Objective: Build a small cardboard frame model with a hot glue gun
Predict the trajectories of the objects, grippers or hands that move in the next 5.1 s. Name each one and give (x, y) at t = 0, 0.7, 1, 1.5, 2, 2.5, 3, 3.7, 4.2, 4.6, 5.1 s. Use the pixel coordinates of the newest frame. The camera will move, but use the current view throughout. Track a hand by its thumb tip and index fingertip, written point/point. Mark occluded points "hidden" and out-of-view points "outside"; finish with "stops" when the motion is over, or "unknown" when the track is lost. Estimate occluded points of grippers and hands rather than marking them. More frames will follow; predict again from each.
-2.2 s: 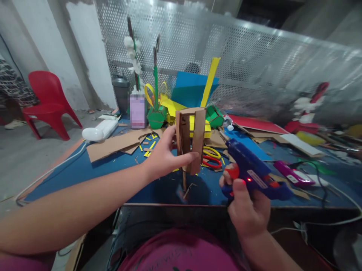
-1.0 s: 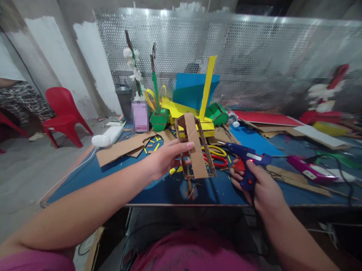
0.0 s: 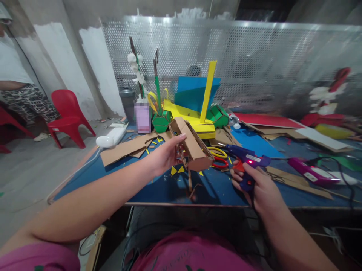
brown cardboard frame model: (191, 145) (183, 148) (172, 135) (171, 134) (177, 140) (195, 151) (194, 154) (184, 140) (188, 148) (190, 150) (200, 148)
blue hot glue gun: (248, 161) (247, 161) (248, 161) (248, 161) (248, 161) (250, 161) (227, 162) (248, 164) (231, 162) (229, 160) (271, 163)
left hand: (186, 134)/(190, 141) (171, 132)/(196, 141) (173, 133)/(192, 134) (168, 133)/(191, 134) (179, 137)/(194, 141) (175, 159)/(201, 132) (181, 166)/(196, 129) (176, 150)/(188, 125) (178, 158)/(191, 128) (182, 170)/(196, 139) (187, 163)/(192, 129)
right hand: (237, 162)/(235, 164) (237, 163)/(235, 164) (237, 163)/(235, 165) (238, 164)/(240, 169) (237, 165)/(239, 163) (237, 164)/(238, 166) (210, 169)/(211, 166) (252, 168)/(238, 167) (212, 172)/(214, 168) (208, 170)/(211, 165) (227, 163)/(243, 161)

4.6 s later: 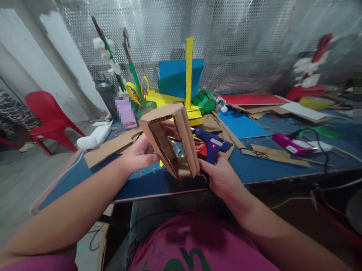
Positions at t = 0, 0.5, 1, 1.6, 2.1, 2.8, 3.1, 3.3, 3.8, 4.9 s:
brown cardboard frame model: (171, 141) (181, 137) (180, 138) (186, 157) (185, 163) (184, 163) (185, 165) (185, 167) (186, 170) (185, 166)
blue hot glue gun: (212, 145) (250, 143) (254, 149) (233, 156) (227, 159) (224, 163) (226, 164) (227, 163) hidden (232, 167)
left hand: (161, 162)/(174, 128) (166, 154)/(172, 118) (167, 167)/(166, 117) (164, 198)/(180, 132) (163, 207)/(187, 137) (165, 208)/(190, 140) (165, 208)/(190, 142) (164, 212)/(192, 145) (168, 211)/(193, 147) (165, 207)/(190, 145)
right hand: (191, 158)/(196, 152) (209, 148)/(224, 144) (228, 158)/(228, 151) (229, 162)/(223, 159) (227, 163)/(224, 161) (229, 170)/(225, 165) (230, 171)/(226, 167) (230, 172)/(228, 169) unknown

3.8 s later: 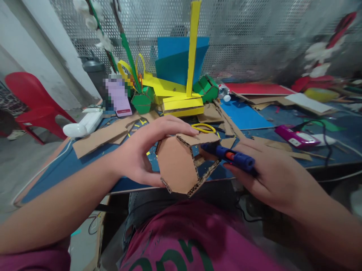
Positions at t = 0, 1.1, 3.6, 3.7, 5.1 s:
brown cardboard frame model: (187, 163) (186, 159) (188, 165) (187, 165) (186, 153)
blue hot glue gun: hidden (232, 160) (234, 159) (232, 159) (283, 155)
left hand: (164, 209)/(197, 136) (161, 205)/(193, 134) (163, 211)/(197, 142) (164, 211)/(196, 142) (176, 175)/(189, 125)

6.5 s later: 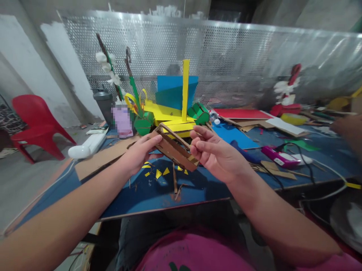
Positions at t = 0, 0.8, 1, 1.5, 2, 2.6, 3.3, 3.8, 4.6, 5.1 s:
brown cardboard frame model: (175, 147) (175, 146) (175, 146) (167, 142) (169, 142) (171, 132) (172, 143) (166, 139) (157, 131) (156, 133)
blue hot glue gun: (247, 155) (247, 155) (247, 155) (247, 155) (247, 155) (247, 155) (247, 155) (247, 155) (225, 139) (227, 144)
scissors with red and yellow handles: (201, 154) (201, 154) (201, 154) (201, 154) (201, 154) (201, 154) (201, 154) (201, 154) (201, 154) (188, 145)
left hand: (162, 136)/(163, 134) (161, 134)/(162, 134) (163, 136)/(161, 133) (172, 158)/(166, 126) (174, 160)/(169, 126) (167, 156)/(164, 119) (158, 156)/(157, 129) (160, 151)/(158, 130) (154, 139)/(157, 132) (150, 138)/(160, 138)
right hand: (195, 144)/(197, 128) (209, 127)/(209, 137) (191, 127)/(194, 128) (177, 151)/(179, 141) (177, 151)/(180, 144) (175, 145)/(183, 137) (177, 147)/(180, 132) (232, 132)/(232, 130) (227, 144)/(226, 142) (197, 156)/(194, 155)

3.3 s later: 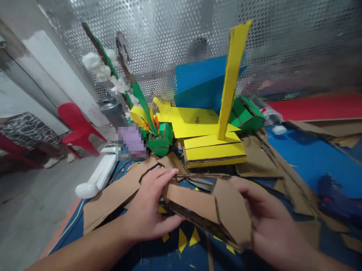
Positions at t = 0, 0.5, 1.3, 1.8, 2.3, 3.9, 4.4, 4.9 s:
brown cardboard frame model: (204, 207) (191, 181) (176, 175) (173, 181) (176, 168) (152, 169) stops
blue hot glue gun: (337, 202) (337, 202) (303, 174) (305, 180) stops
scissors with red and yellow handles: (203, 184) (203, 184) (203, 184) (240, 225) (233, 219) hidden (206, 237) (226, 213)
left hand: (179, 212)/(176, 172) (182, 202)/(177, 167) (170, 200)/(176, 169) (163, 204)/(181, 182) (182, 207)/(170, 166) (168, 188)/(159, 163) (167, 186)/(159, 162) (166, 194)/(161, 167)
right hand: (215, 223)/(221, 197) outside (315, 190)/(307, 179) (249, 214)/(240, 204) (245, 204)/(235, 190) unknown

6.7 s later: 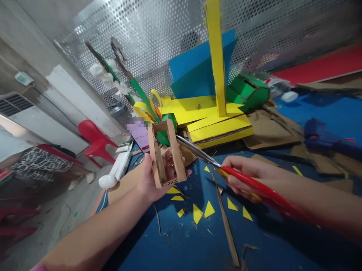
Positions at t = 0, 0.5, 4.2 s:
scissors with red and yellow handles: hidden (229, 178) (241, 181)
left hand: (146, 150)/(175, 151) (149, 151)/(163, 142) unknown

